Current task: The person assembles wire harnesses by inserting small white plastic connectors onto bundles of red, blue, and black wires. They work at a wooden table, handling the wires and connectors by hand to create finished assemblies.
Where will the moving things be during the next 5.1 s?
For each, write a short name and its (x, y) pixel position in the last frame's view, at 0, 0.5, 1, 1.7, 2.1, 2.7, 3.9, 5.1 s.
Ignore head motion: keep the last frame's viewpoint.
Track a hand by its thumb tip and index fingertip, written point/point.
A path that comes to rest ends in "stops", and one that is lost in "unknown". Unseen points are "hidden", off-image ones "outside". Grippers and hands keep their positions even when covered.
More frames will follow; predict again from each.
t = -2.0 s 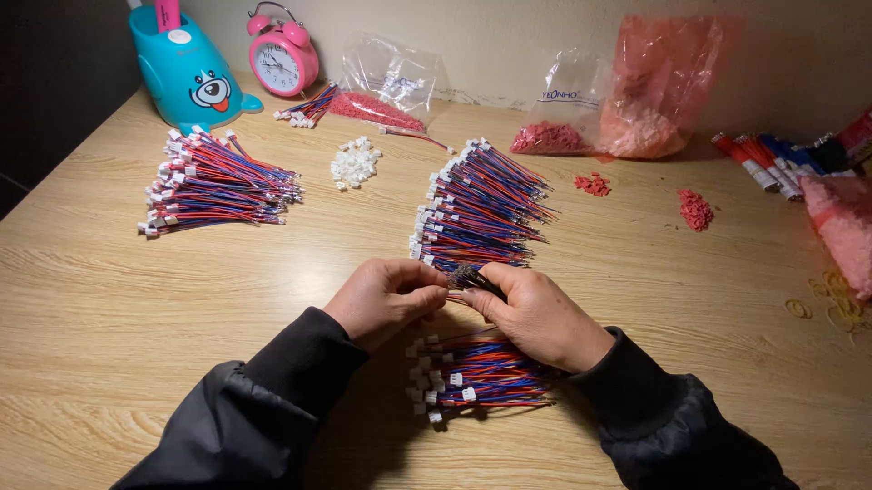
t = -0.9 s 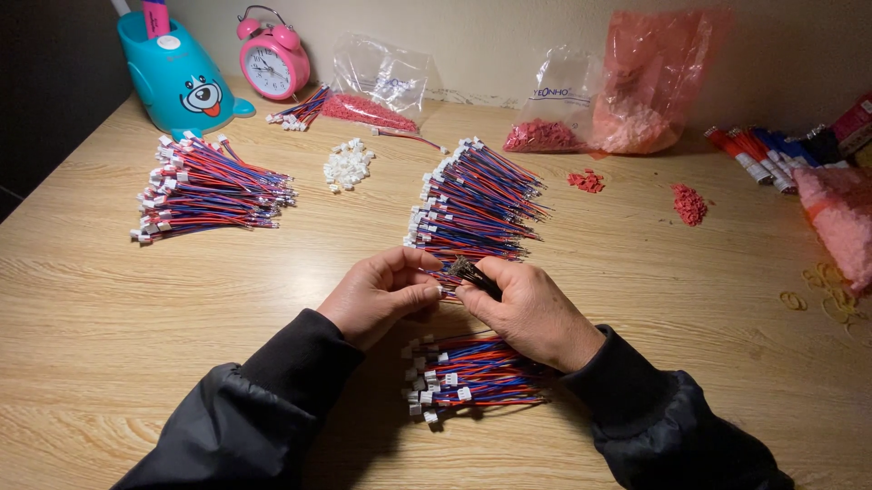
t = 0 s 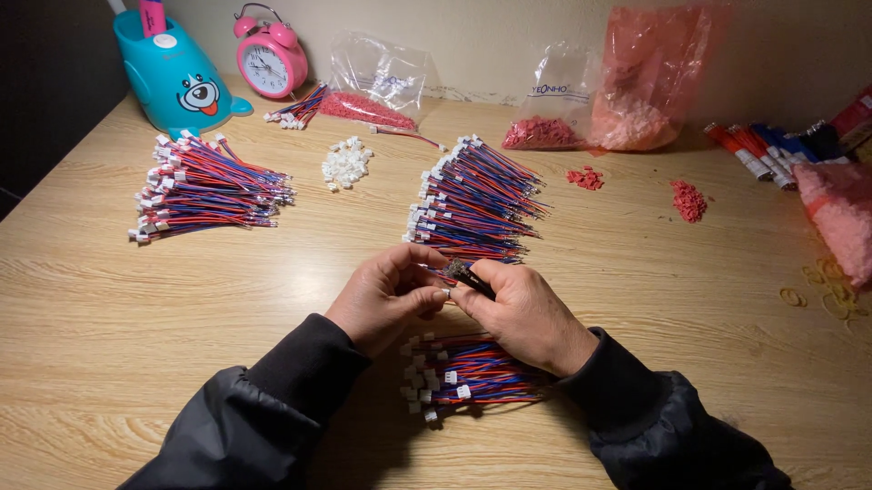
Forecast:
bundle of black wires: (469, 278) (535, 215) (473, 283) (480, 278) (473, 280) (475, 280) (491, 245) (464, 278)
red and blue wire harness with white connector: (448, 290) (472, 291) hidden hidden hidden hidden hidden hidden
red and blue wire harness with white connector: hidden (477, 326) (462, 330) (447, 291) (448, 292) (448, 292) (470, 293) hidden
left hand: (450, 296)/(446, 262) (424, 284)/(426, 268) (440, 338)/(436, 331) (431, 297)/(432, 265) (438, 293)/(438, 262) (439, 294)/(437, 261) (426, 284)/(425, 255) (451, 291)/(451, 281)
right hand: (461, 287)/(469, 300) (518, 223)/(513, 237) (462, 288)/(463, 294) (467, 285)/(466, 295) (463, 292)/(467, 298) (463, 292)/(468, 298) (489, 253)/(487, 262) (461, 284)/(464, 296)

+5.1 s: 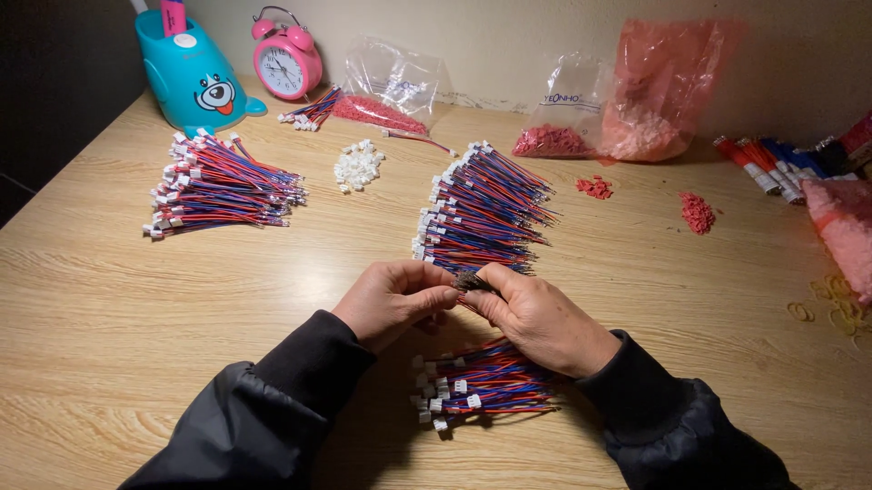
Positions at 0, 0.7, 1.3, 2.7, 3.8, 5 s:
bundle of black wires: (474, 282) (490, 277) (492, 277) (534, 234) (498, 301) (487, 277)
red and blue wire harness with white connector: hidden hidden hidden hidden (476, 325) (472, 304)
left hand: (460, 295)/(460, 284) (447, 284)/(452, 272) (453, 295)/(456, 275) (434, 283)/(441, 267) (446, 337)/(460, 320) (456, 290)/(456, 284)
right hand: (471, 288)/(474, 300) (465, 283)/(465, 291) (474, 285)/(477, 293) (522, 238)/(516, 261) (494, 319)/(491, 322) (466, 282)/(467, 299)

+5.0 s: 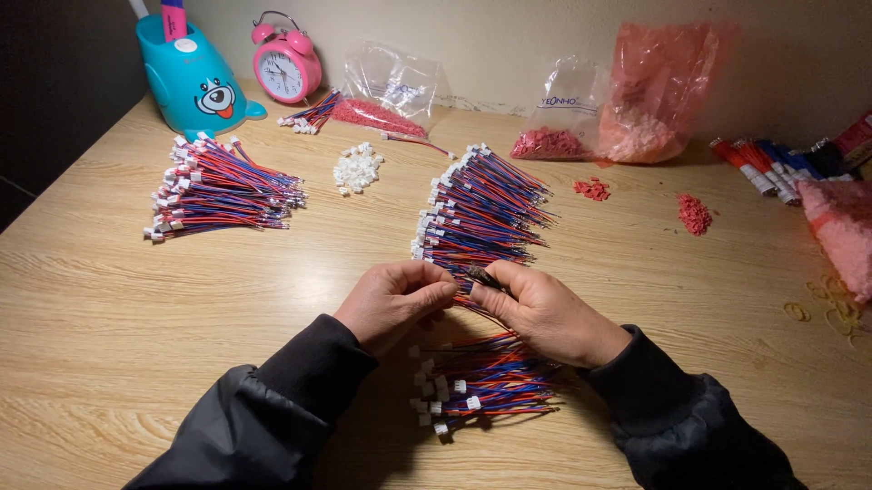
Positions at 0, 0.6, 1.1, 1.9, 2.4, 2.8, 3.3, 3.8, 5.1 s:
right hand: (464, 283)/(465, 300) (476, 284)/(477, 293) stops

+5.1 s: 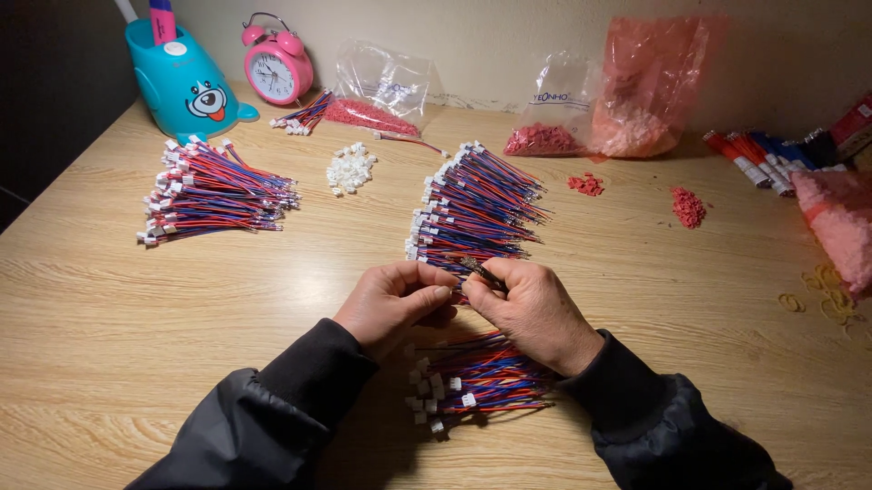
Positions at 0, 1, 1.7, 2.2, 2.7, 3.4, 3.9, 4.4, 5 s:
bundle of black wires: (485, 276) (498, 260) (487, 276) (485, 273) (481, 279) (481, 283) (481, 268) stops
red and blue wire harness with white connector: hidden hidden hidden (459, 333) (452, 331) (460, 302) (466, 304) (460, 295) (459, 296)
left hand: (457, 296)/(459, 281) (420, 266)/(424, 246) (450, 281)/(453, 275) (419, 349)/(422, 329) (412, 338)/(409, 326) (450, 298)/(450, 288) (456, 298)/(452, 288) (445, 285)/(449, 268) (443, 289)/(443, 264)
right hand: (472, 282)/(476, 294) (487, 265)/(498, 286) (468, 281)/(466, 291) (472, 275)/(470, 290) (465, 284)/(467, 298) (463, 286)/(464, 302) (467, 279)/(470, 297) (466, 285)/(465, 285) (465, 282)/(467, 287)

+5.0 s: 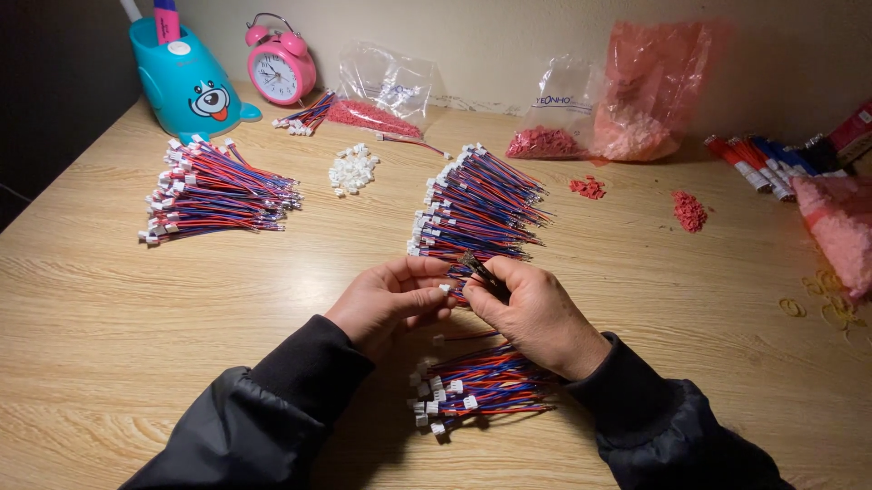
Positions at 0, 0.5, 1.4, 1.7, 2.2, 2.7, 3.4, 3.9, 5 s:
bundle of black wires: (485, 276) (484, 278) (480, 278) (480, 276) (490, 272) (489, 274) (482, 280) (483, 278) (510, 244)
red and blue wire harness with white connector: (461, 299) (463, 306) (463, 304) (466, 304) (469, 306) (471, 311) (473, 315) (472, 311) (478, 305)
right hand: (467, 285)/(469, 290) (471, 293)/(474, 294) (471, 289)/(473, 291) (474, 289)/(477, 292) (476, 292)/(478, 291) (477, 294)/(481, 294) (472, 292)/(474, 295) (473, 292)/(476, 293) (501, 245)/(495, 272)

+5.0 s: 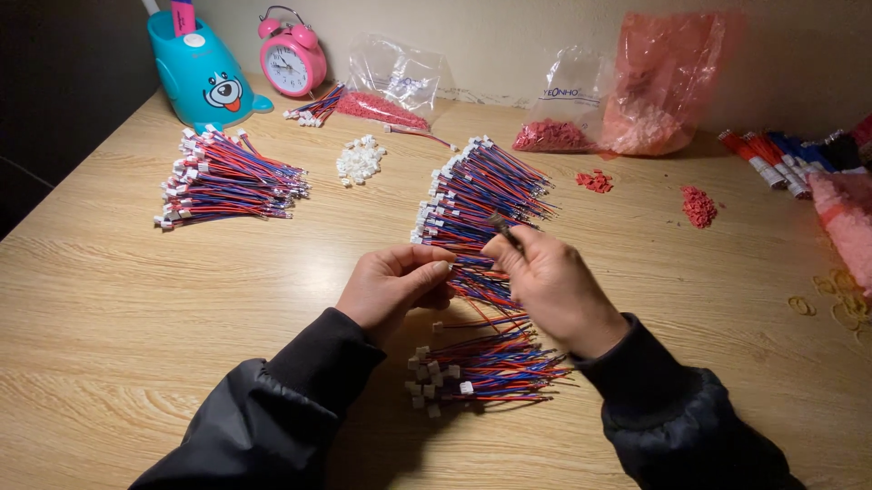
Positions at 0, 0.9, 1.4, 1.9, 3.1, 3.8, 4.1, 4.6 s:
bundle of black wires: (508, 234) (480, 265) (478, 272) (479, 274) (484, 263) (486, 263) (484, 265) (480, 268)
red and blue wire harness with white connector: hidden (474, 319) (463, 298) (461, 288) (462, 295) stops
left hand: (445, 267)/(448, 256) (448, 331)/(448, 314) (447, 299)/(450, 283) (452, 284)/(450, 276) (443, 274)/(442, 251) stops
right hand: (499, 235)/(493, 262) (470, 270)/(475, 292) (467, 276)/(476, 304) (459, 285)/(461, 295) (471, 273)/(469, 276) stops

